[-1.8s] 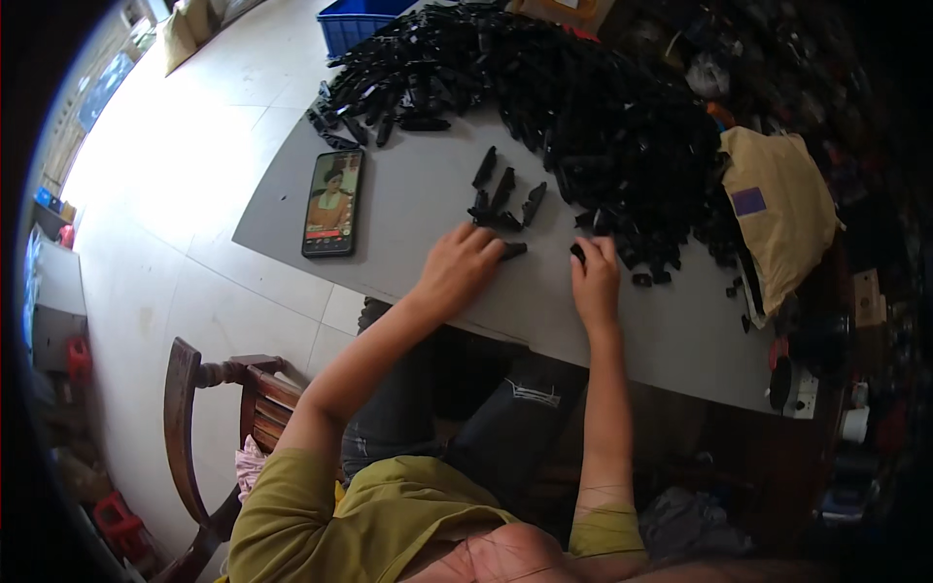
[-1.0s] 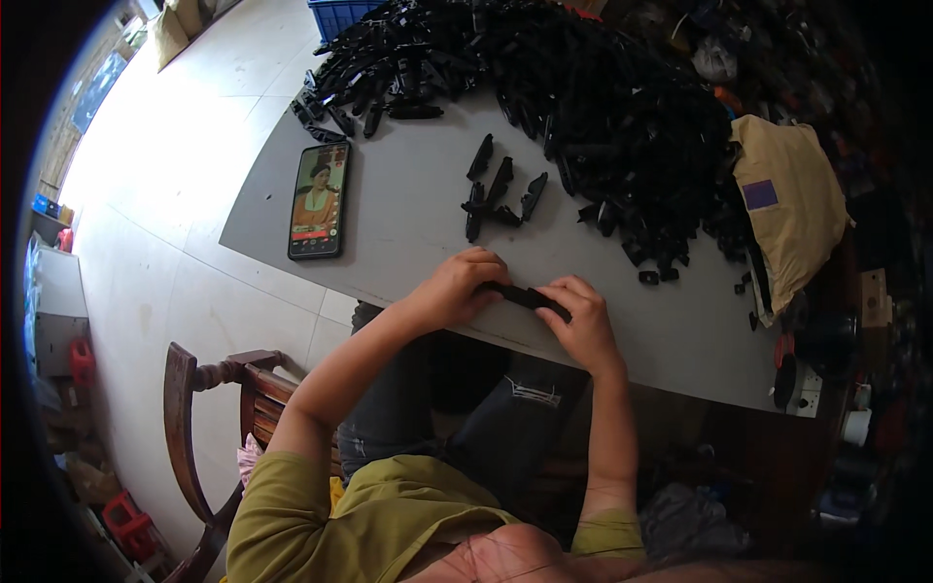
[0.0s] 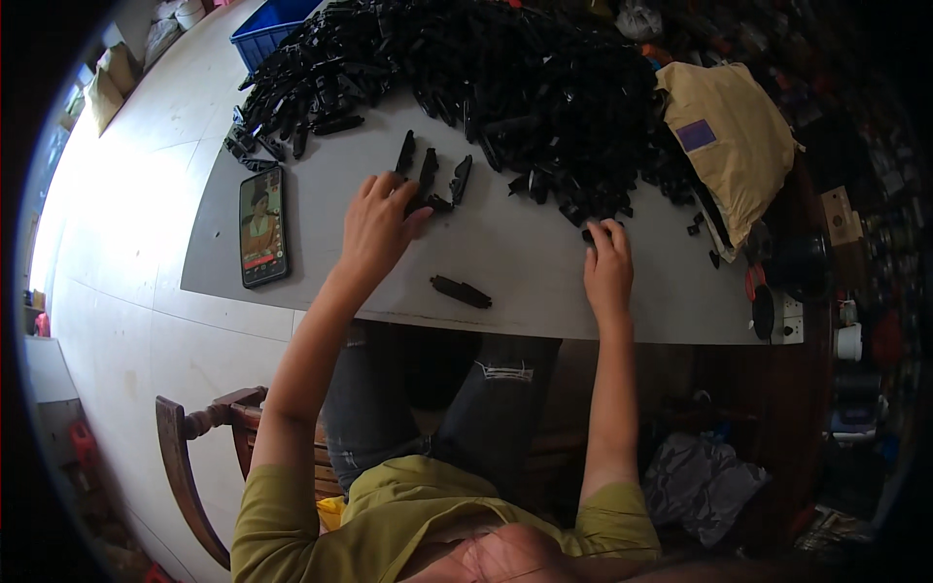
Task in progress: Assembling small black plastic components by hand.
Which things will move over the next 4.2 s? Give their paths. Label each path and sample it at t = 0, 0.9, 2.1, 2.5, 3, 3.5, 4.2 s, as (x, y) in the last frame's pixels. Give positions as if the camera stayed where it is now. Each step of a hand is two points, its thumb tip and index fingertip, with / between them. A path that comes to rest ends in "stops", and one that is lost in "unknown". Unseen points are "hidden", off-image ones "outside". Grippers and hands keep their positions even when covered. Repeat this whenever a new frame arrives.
long black plastic part: (429, 204) (472, 272) (479, 278) (470, 277) (465, 279) (452, 296) (441, 304)
long black plastic part: (404, 207) (404, 207) (404, 207) (404, 207) (404, 207) (404, 207) (453, 250)
small black plastic clip: (589, 236) (507, 280) (529, 288) (522, 280) hidden hidden hidden
left hand: (415, 214)/(418, 195) (452, 280)/(459, 260) (469, 286)/(473, 268) (470, 287)/(474, 269) (473, 286)/(476, 268) (459, 299)/(464, 280) (450, 262)/(457, 240)
right hand: (585, 247)/(584, 227) (489, 289)/(492, 271) (517, 296)/(516, 275) (519, 294)/(520, 274) (533, 256)/(538, 240) (587, 223)/(594, 210) (520, 273)/(522, 252)

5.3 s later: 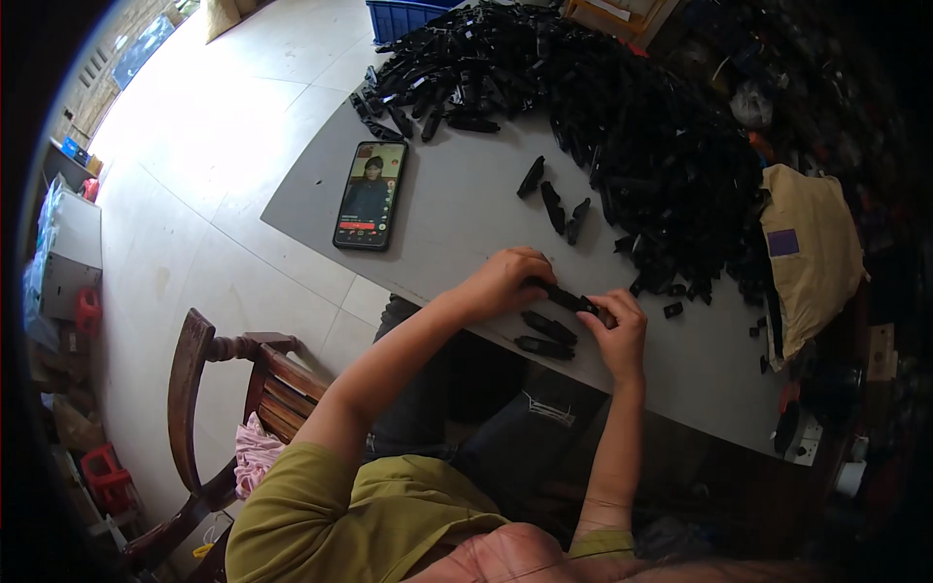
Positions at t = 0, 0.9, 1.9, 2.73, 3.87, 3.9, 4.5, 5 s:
long black plastic part: (561, 296) (531, 326) (531, 326) (531, 326) (531, 326) (531, 326) hidden hidden
long black plastic part: (553, 206) (552, 233) (565, 295) (562, 311) stops
long black plastic part: (577, 220) (577, 220) (577, 220) (582, 219) (576, 286) (578, 285) (550, 328) (550, 328)
long black plastic part: (531, 176) (531, 176) (531, 176) (531, 176) (531, 176) (531, 176) (549, 229) (553, 271)
small black plastic clip: hidden (624, 290) (585, 323) (578, 320) hidden hidden hidden hidden
small black plastic clip: hidden hidden hidden (639, 288) (599, 305) (600, 305) (566, 340) (566, 340)
small black plastic clip: hidden hidden hidden hidden hidden hidden (636, 275) (612, 290)
left hand: (540, 296)/(552, 282) (536, 226)/(550, 216) (544, 289)/(559, 278) (550, 254)/(574, 235) (559, 287)/(570, 277) (559, 288)/(570, 278) (540, 229)/(549, 215) (546, 273)/(563, 253)
right hand: (582, 315)/(592, 299) (620, 293)/(633, 277) (564, 314)/(575, 298) (636, 292)/(641, 278) (583, 301)/(590, 280) (582, 301)/(589, 281) (639, 278)/(641, 261) (609, 295)/(621, 286)

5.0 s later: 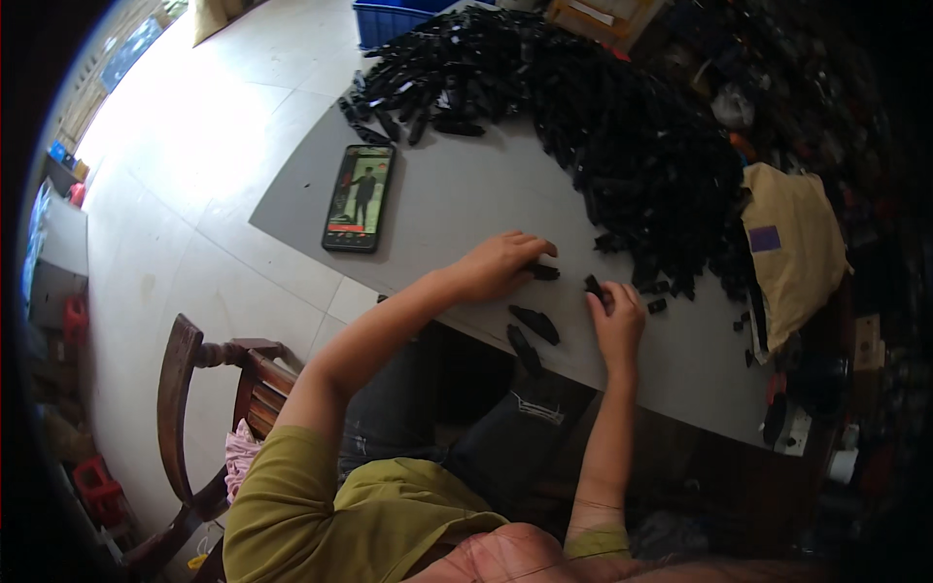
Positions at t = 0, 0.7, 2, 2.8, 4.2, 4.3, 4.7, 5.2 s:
long black plastic part: (536, 271) (533, 303) hidden hidden hidden hidden hidden hidden
long black plastic part: hidden hidden hidden (517, 283) (531, 320) (534, 335) (530, 339) hidden
long black plastic part: hidden hidden (520, 256) (512, 246) (512, 246) (512, 246) (517, 266) (528, 308)
small black plastic clip: (595, 289) (565, 315) hidden hidden hidden hidden hidden hidden
small black plastic clip: hidden hidden hidden (599, 301) (556, 338) (552, 343) (551, 347) hidden
small black plastic clip: hidden hidden hidden hidden hidden hidden (627, 303) (552, 332)
left hand: (530, 273)/(546, 254) (522, 262)/(533, 241) (525, 259)/(544, 225) (502, 309)/(516, 295) (519, 327)/(526, 312) (521, 330)/(529, 316) (495, 263)/(504, 246) (494, 315)/(510, 305)
right hand: (592, 294)/(603, 285) (542, 316)/(550, 298) (634, 291)/(639, 277) (596, 302)/(603, 292) (541, 329)/(550, 307) (566, 316)/(581, 296) (619, 300)/(624, 290) (538, 341)/(541, 319)

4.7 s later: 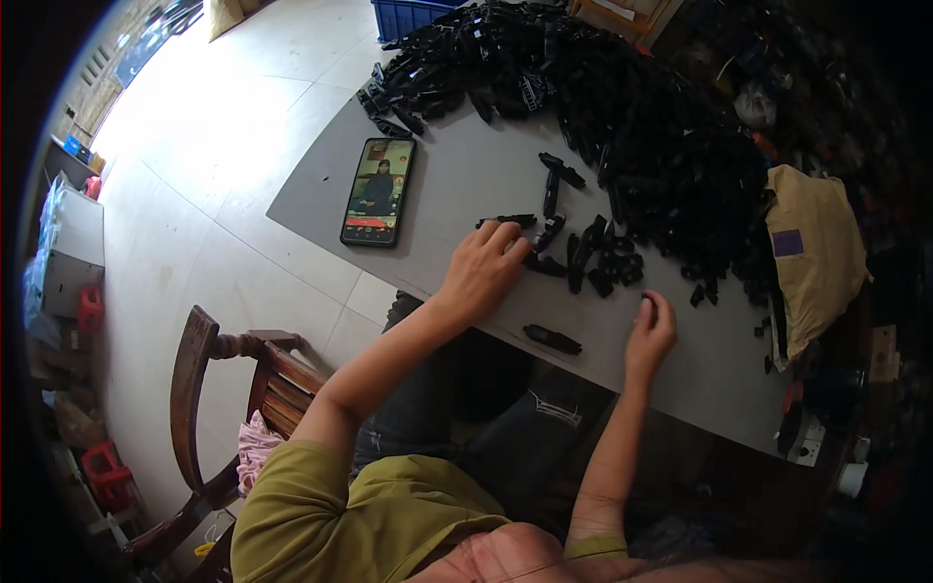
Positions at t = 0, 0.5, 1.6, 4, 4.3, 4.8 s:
long black plastic part: (539, 264) (549, 307) (530, 318) hidden hidden hidden
long black plastic part: (577, 265) (577, 265) (577, 265) (548, 321) (535, 337) (535, 337)
long black plastic part: (548, 233) (548, 233) (548, 233) (548, 233) (548, 250) (546, 275)
small black plastic clip: (649, 303) (573, 331) (550, 330) hidden hidden hidden
small black plastic clip: hidden hidden hidden hidden (593, 286) (614, 300)
left hand: (517, 260)/(527, 243) (515, 312)/(532, 303) (523, 324)/(533, 307) (532, 328)/(539, 313) (548, 246)/(549, 232) (551, 291)/(557, 263)
right hand: (641, 300)/(646, 290) (559, 340)/(563, 318) (552, 325)/(560, 300) (546, 336)/(558, 317) (595, 295)/(598, 280) (607, 301)/(608, 280)

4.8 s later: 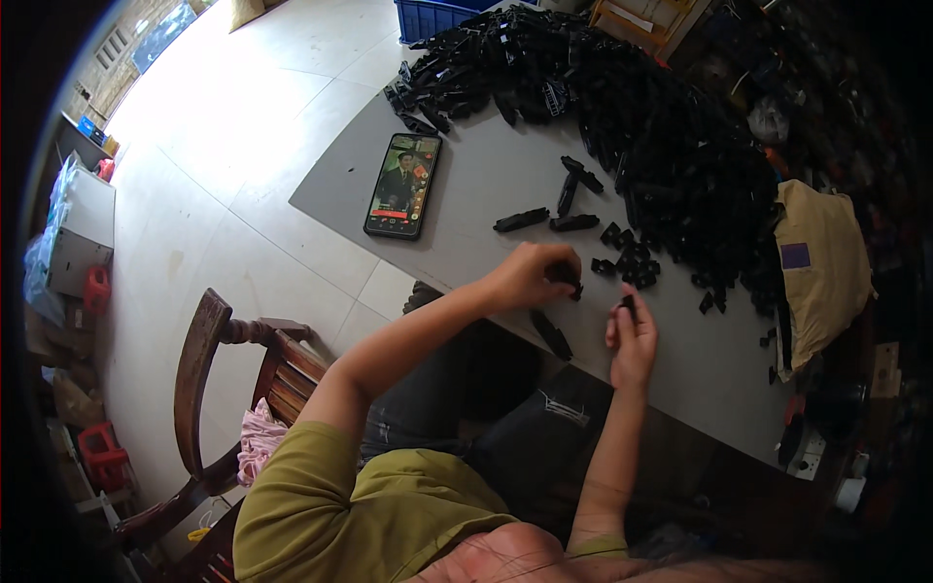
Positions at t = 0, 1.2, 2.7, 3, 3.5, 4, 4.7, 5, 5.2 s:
long black plastic part: (564, 277) (558, 325) hidden hidden hidden hidden hidden hidden hidden
long black plastic part: (574, 223) (577, 224) (565, 342) stops
long black plastic part: (520, 220) (520, 220) (530, 220) (555, 264) (582, 286) (585, 311) stops
long black plastic part: (567, 194) (567, 194) (567, 194) (567, 194) (567, 194) (567, 194) (578, 280) (583, 289) (584, 287)
small black plastic clip: (627, 306) (575, 335) hidden hidden hidden hidden hidden hidden hidden
small black plastic clip: hidden hidden (640, 283) (643, 296) (604, 308) (566, 333) stops
left hand: (568, 293)/(575, 266) (573, 237)/(570, 225) (529, 256)/(529, 236) (538, 268)/(544, 254) (557, 292)/(570, 280) (559, 294)/(578, 280) stops
right hand: (621, 306)/(623, 286) (599, 285)/(598, 265) (640, 292)/(641, 273) (640, 299)/(644, 281) (588, 304)/(597, 283) (602, 291)/(608, 274) (598, 291)/(606, 273) (601, 309)/(609, 293) (588, 299)/(599, 286)

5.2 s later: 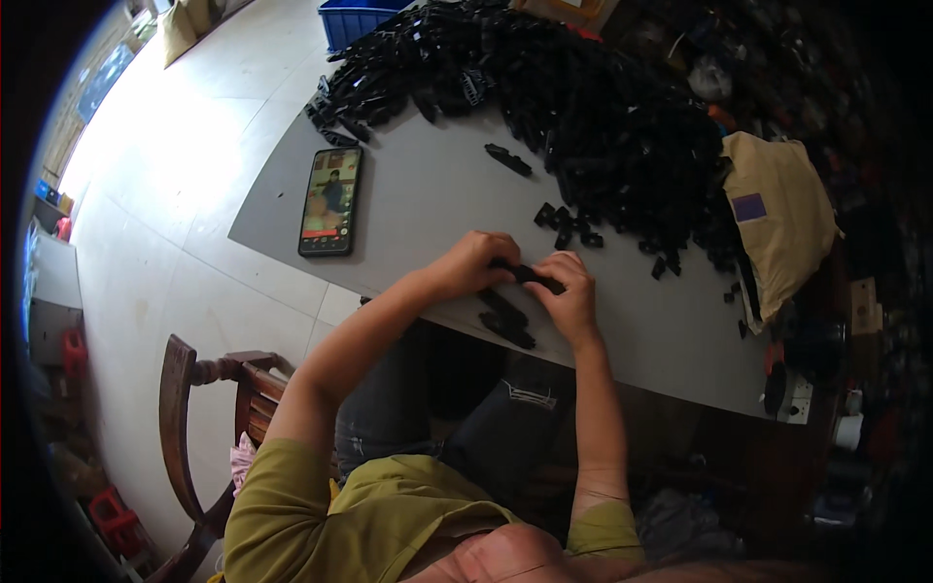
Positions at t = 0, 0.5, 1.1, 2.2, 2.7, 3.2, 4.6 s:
long black plastic part: (522, 273) (515, 298) (515, 298) (515, 298) (515, 298) (515, 298) hidden
long black plastic part: (509, 159) (503, 180) (525, 263) (532, 266) (522, 265) (519, 271) hidden
small black plastic clip: (553, 284) (535, 302) (535, 302) (535, 302) (535, 302) (535, 302) hidden
small black plastic clip: hidden (579, 238) (551, 268) (570, 276) (550, 279) (547, 284) hidden
left hand: (506, 279)/(515, 265) (492, 184)/(501, 172) (515, 270)/(523, 253) (513, 271)/(520, 255) (397, 113)/(383, 95) (426, 113)/(411, 100) (518, 304)/(533, 283)
right hand: (532, 282)/(540, 267) (574, 248)/(583, 229) (547, 270)/(548, 250) (546, 280)/(550, 261) (526, 277)/(535, 259) (523, 281)/(532, 266) (570, 298)/(582, 289)

